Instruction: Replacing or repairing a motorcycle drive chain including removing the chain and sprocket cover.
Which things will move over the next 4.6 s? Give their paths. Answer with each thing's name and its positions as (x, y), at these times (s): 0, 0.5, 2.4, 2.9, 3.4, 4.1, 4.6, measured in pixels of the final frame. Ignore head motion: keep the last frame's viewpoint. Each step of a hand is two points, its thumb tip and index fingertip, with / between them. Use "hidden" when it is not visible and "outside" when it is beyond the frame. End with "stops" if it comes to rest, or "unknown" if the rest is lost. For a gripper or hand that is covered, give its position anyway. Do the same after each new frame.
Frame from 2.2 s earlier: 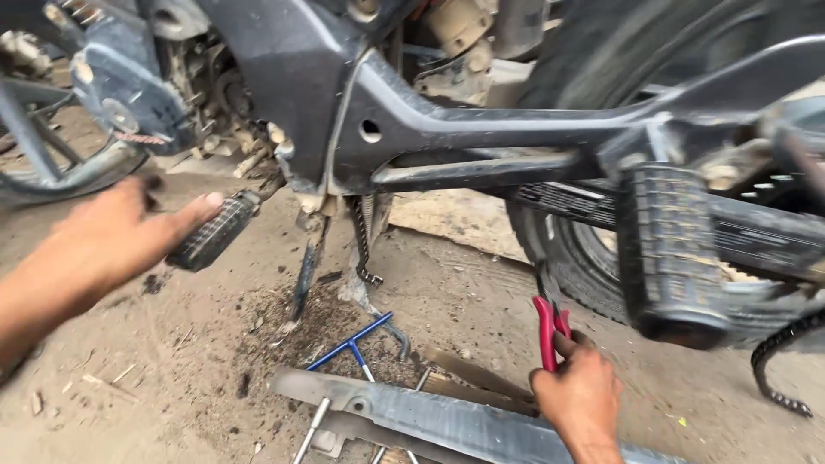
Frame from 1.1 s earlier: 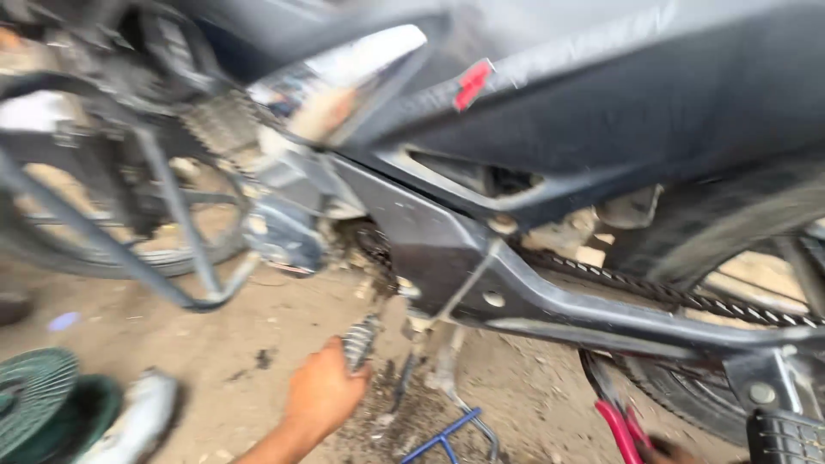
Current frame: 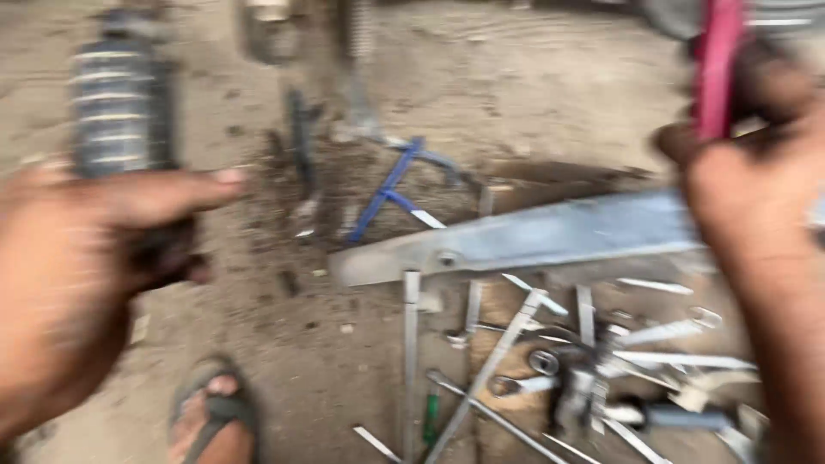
red-handled pliers: (717, 64) (732, 140) hidden hidden hidden outside outside
left hand: (213, 200)/(199, 204) (309, 92)/(276, 95) outside outside outside outside outside
right hand: (659, 153)/(687, 87) (669, 229)/(697, 191) unknown

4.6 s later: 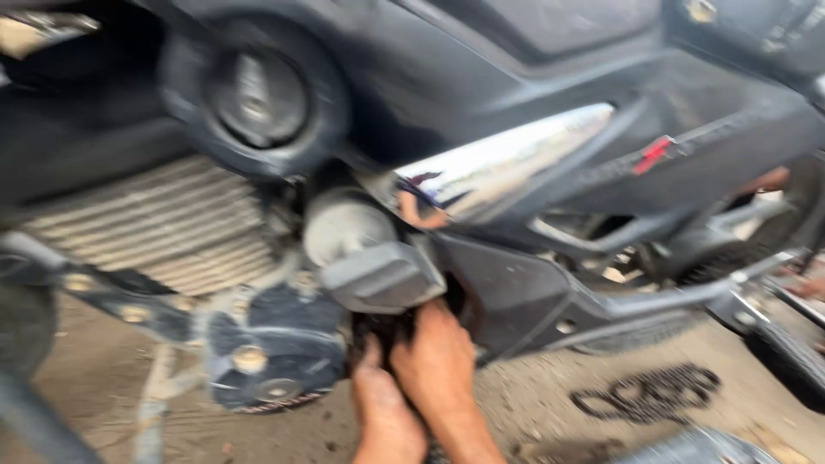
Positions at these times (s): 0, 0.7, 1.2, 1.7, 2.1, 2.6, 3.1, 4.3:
small dark front sprocket: (384, 327) (372, 334) (367, 318) (372, 317) (367, 317) (381, 319) (385, 317) outside
left hand: (369, 332)/(392, 313) (355, 339)/(376, 321) (364, 339)/(399, 322) (377, 343)/(406, 327) (368, 343)/(404, 325) (367, 336)/(388, 318) (371, 337)/(384, 320) outside
right hand: (402, 325)/(417, 308) (386, 344)/(408, 312) (381, 348)/(407, 310) (413, 324)/(413, 308) (407, 329)/(406, 309) (396, 322)/(405, 316) (402, 316)/(409, 316) outside

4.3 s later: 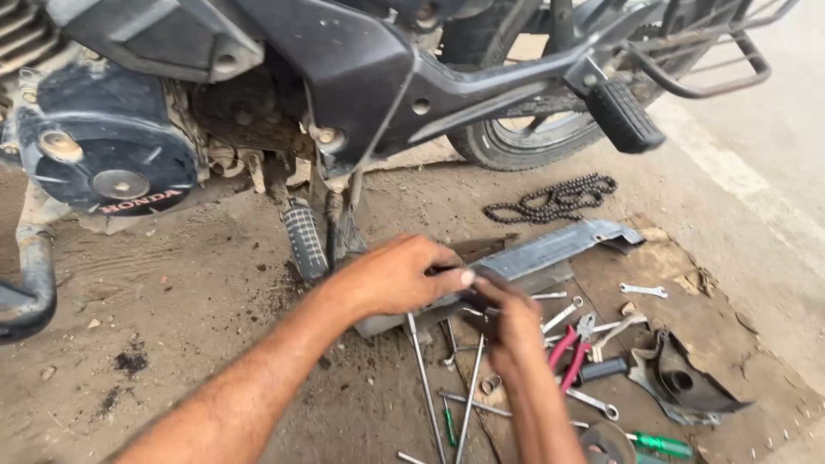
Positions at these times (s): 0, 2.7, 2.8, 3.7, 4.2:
long dark green screwdriver: (496, 411) (287, 237) (288, 234) (296, 193) (239, 130)
left hand: (451, 268)/(441, 265) (260, 166)/(260, 203) (269, 167)/(263, 203) (284, 150)/(276, 189) (300, 152)/(289, 185)
right hand: (483, 287)/(481, 271) (312, 301)/(318, 263) unknown

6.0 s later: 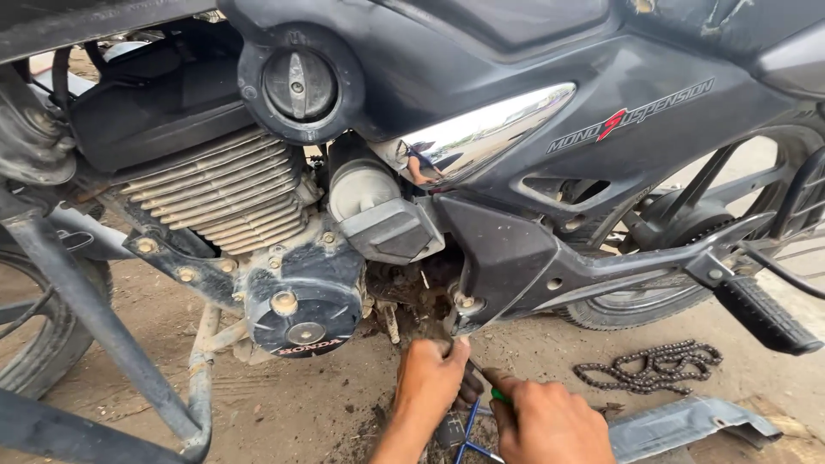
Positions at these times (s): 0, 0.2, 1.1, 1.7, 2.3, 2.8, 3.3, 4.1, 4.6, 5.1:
long dark green screwdriver: (482, 376) (483, 386) (490, 382) (452, 386) (459, 396) (475, 388) (497, 385) outside hidden hidden
bright green screwdriver: hidden hidden hidden hidden hidden hidden outside (737, 431) (627, 409) (484, 380)
left hand: (470, 344)/(471, 368) (467, 344)/(469, 365) (467, 345)/(470, 366) (457, 326)/(461, 346) (456, 343)/(460, 364) (461, 344)/(466, 364) (475, 337)/(481, 364) (515, 422)/(485, 411) (508, 434)/(486, 426) (421, 384)/(416, 388)
right hand: (496, 408)/(492, 379) (492, 416)/(487, 384) (504, 427)/(493, 377) (412, 427)/(429, 384) (432, 425)/(454, 396) (447, 418)/(468, 394) (488, 411)/(496, 400) (723, 447)/(717, 440) unknown

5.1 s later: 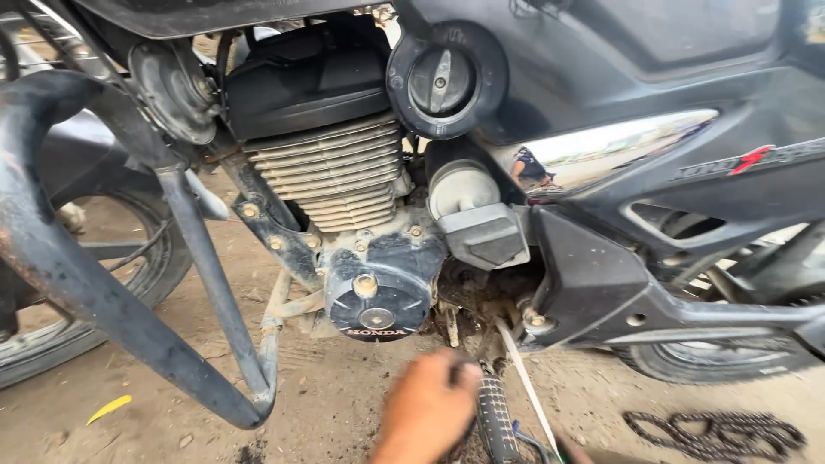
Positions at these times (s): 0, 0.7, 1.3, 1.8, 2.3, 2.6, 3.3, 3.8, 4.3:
bright green screwdriver: (531, 393) (505, 338) (511, 330) (533, 376) (525, 354) (537, 352) (531, 357) (556, 362) (553, 379)
left hand: (477, 378)/(469, 381) (458, 430)/(429, 408) (461, 424)/(439, 411) (468, 396)/(453, 396) (517, 451)/(495, 393) (508, 459)/(494, 391) (492, 457)/(490, 394) (518, 454)/(499, 385) (518, 459)/(494, 420)
right hand: (541, 438)/(547, 414) (527, 384)/(529, 357) (532, 369)/(532, 351) (545, 377)/(536, 384) (539, 389)/(539, 368) (543, 383)/(544, 369) (539, 364)/(545, 359) (553, 380)/(554, 370) (564, 392)/(567, 382)

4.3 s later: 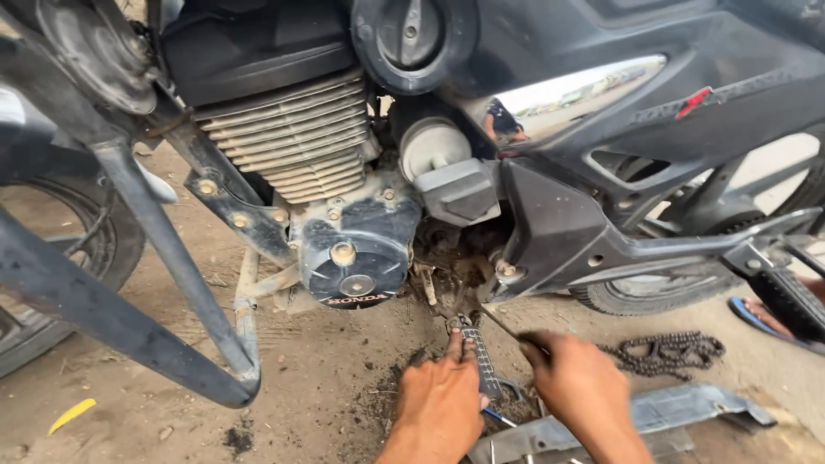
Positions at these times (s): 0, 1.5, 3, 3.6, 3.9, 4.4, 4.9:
bright green screwdriver: (511, 331) (459, 377) (384, 345) (378, 341) (420, 334) (427, 349) hidden
left hand: (479, 409)/(453, 375) (348, 346)/(339, 342) (338, 378)/(321, 361) (339, 368)/(325, 355) (341, 376)/(325, 361) (345, 373)/(329, 356) (348, 371)/(334, 356)
right hand: (521, 342)/(522, 333) (459, 416)/(466, 382) (388, 343)/(391, 323) (388, 353)/(391, 330) (399, 355)/(407, 342) (408, 368)/(412, 344) (379, 395)/(384, 369)

